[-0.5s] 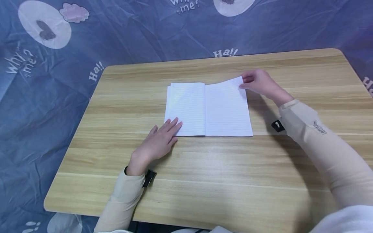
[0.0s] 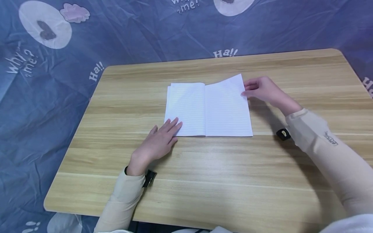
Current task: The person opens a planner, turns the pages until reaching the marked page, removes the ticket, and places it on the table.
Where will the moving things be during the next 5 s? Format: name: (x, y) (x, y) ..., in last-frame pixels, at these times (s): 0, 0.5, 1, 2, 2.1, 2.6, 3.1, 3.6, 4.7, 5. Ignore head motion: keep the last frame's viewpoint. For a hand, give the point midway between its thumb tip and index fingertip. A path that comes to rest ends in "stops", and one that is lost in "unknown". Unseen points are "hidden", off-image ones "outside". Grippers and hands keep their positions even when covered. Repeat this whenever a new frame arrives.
pink paper ticket: hidden hidden (219, 105) (219, 105) (219, 105) (219, 105) (219, 105) (219, 115) (235, 116) (249, 114)
right hand: (246, 89) (244, 93) (231, 88) (202, 116) (202, 117) (202, 119) (225, 95) (232, 91) (247, 90) (261, 88)

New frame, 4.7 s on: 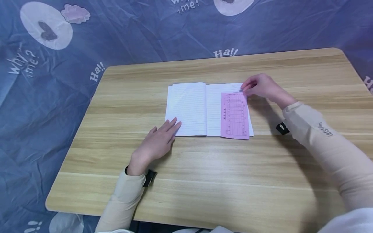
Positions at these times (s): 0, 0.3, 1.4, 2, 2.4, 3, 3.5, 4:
white lined notebook: (207, 110) (207, 110) (207, 110) (207, 110) (207, 109) (209, 108) (216, 111) hidden
pink paper ticket: (235, 116) (249, 113) (270, 111) (268, 104) stops
right hand: (248, 90) (261, 88) (277, 86) (252, 130) (252, 131) (247, 126) (220, 76) unknown

